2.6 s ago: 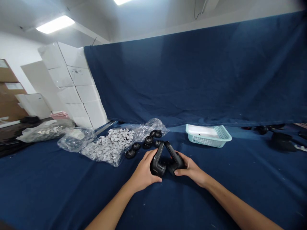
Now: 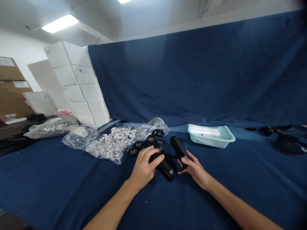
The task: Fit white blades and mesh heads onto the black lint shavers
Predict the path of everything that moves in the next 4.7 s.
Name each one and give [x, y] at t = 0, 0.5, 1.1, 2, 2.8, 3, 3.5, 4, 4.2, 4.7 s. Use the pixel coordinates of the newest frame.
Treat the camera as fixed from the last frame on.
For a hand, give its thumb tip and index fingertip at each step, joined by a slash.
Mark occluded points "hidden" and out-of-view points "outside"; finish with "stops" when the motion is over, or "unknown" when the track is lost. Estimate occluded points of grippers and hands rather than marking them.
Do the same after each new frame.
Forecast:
black lint shaver: [161, 164] [167, 168] [169, 167] [170, 168] [170, 166] [171, 166] [165, 159] [157, 156] [158, 158] [160, 156]
black lint shaver: [180, 154] [178, 157] [177, 158] [176, 157] [176, 152] [178, 152] [180, 150] [182, 148] [182, 149] [181, 153]
left hand: [153, 162]/[164, 157] [158, 165]/[172, 164] [159, 164]/[171, 163] [161, 165]/[172, 164] [160, 164]/[169, 159] [160, 166]/[169, 160] [164, 166]/[161, 149] [154, 149]/[158, 152] [155, 151]/[160, 153] [158, 165]/[158, 149]
right hand: [182, 158]/[178, 151] [181, 162]/[176, 154] [180, 164]/[176, 153] [177, 173]/[174, 152] [181, 161]/[179, 155] [181, 159]/[180, 150] [185, 151]/[185, 145] [182, 156]/[186, 143] [182, 155]/[185, 143] [184, 167]/[180, 146]

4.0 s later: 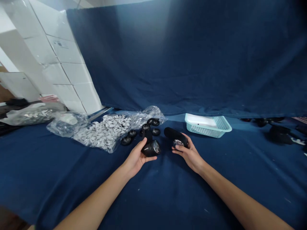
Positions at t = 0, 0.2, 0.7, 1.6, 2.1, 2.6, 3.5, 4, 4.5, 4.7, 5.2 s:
black lint shaver: [177, 137] [177, 138] [176, 142] [174, 141] [176, 143] [175, 142] [174, 145] [165, 148] [166, 145] stops
left hand: [147, 139]/[152, 141] [148, 140]/[154, 142] [151, 154]/[152, 138] [155, 150]/[153, 143] [154, 149]/[153, 143] [156, 152]/[153, 144] [150, 162]/[146, 146] [146, 139]/[154, 149] [152, 147]/[154, 147] [152, 148]/[156, 147] [152, 158]/[156, 148]
right hand: [177, 146]/[181, 133] [177, 144]/[181, 133] [178, 156]/[175, 135] [164, 162]/[161, 153] [149, 219]/[151, 210] [174, 151]/[173, 140] [171, 151]/[173, 138] [163, 157]/[168, 142] [166, 158]/[169, 145] [166, 157]/[169, 144] [166, 158]/[173, 142]

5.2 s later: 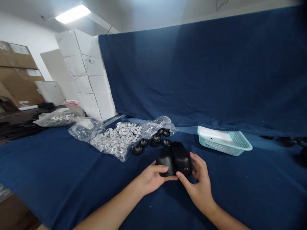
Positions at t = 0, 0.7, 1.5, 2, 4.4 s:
black lint shaver: [165, 161] [167, 163] [167, 163] [168, 165] [161, 178]
black lint shaver: [181, 159] [183, 160] [183, 161] [183, 161] [183, 180]
left hand: [168, 171]/[172, 161] [169, 183]/[180, 165] [168, 170]/[176, 162] [168, 176]/[177, 166] [149, 213]/[173, 201]
right hand: [181, 173]/[190, 157] [182, 178]/[197, 161] [182, 175]/[191, 160] [184, 173]/[190, 158] [185, 216]/[194, 163]

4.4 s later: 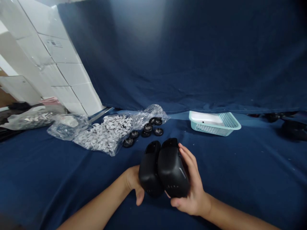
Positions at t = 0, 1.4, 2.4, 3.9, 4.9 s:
black lint shaver: [150, 170] [153, 163] [153, 161] [116, 151] [112, 152]
black lint shaver: [172, 169] [173, 172] [173, 158] [138, 153] [135, 156]
left hand: [137, 208]/[164, 190] [148, 179]/[165, 172] [152, 175]/[165, 173] [120, 150]/[135, 148] [111, 153]/[134, 146]
right hand: [173, 207]/[182, 151] [161, 193]/[185, 162] [170, 172]/[181, 151] [157, 163]/[156, 150] [161, 165]/[159, 153]

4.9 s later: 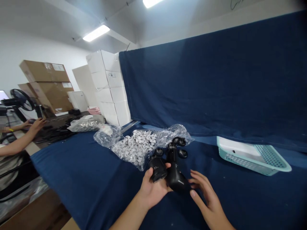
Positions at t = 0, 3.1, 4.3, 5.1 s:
black lint shaver: [158, 168] [75, 142] [75, 142] hidden
black lint shaver: [176, 176] [88, 136] [88, 136] hidden
round black mesh head: [154, 158] [154, 158] hidden [157, 151]
round black mesh head: [159, 152] [159, 152] [166, 151] [164, 156]
left hand: [153, 168]/[169, 165] [128, 138]/[127, 135] [171, 159]/[166, 158] [169, 159]/[166, 152]

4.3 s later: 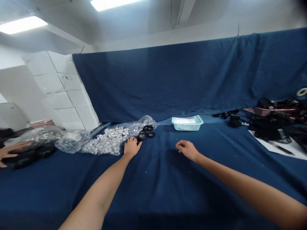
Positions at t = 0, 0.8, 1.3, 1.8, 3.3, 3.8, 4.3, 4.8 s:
round black mesh head: [151, 135] [151, 135] [151, 135] [151, 135] [149, 137] [149, 134] [144, 134] [148, 135]
left hand: [141, 142]/[138, 143] [141, 143]/[137, 140] [144, 143]/[140, 142] [145, 137]/[142, 133] [141, 139]/[144, 137] [140, 140]/[145, 136] [138, 132]/[138, 130] [138, 134]/[138, 131]
right hand: [177, 146]/[176, 148] [189, 139]/[189, 143] unknown

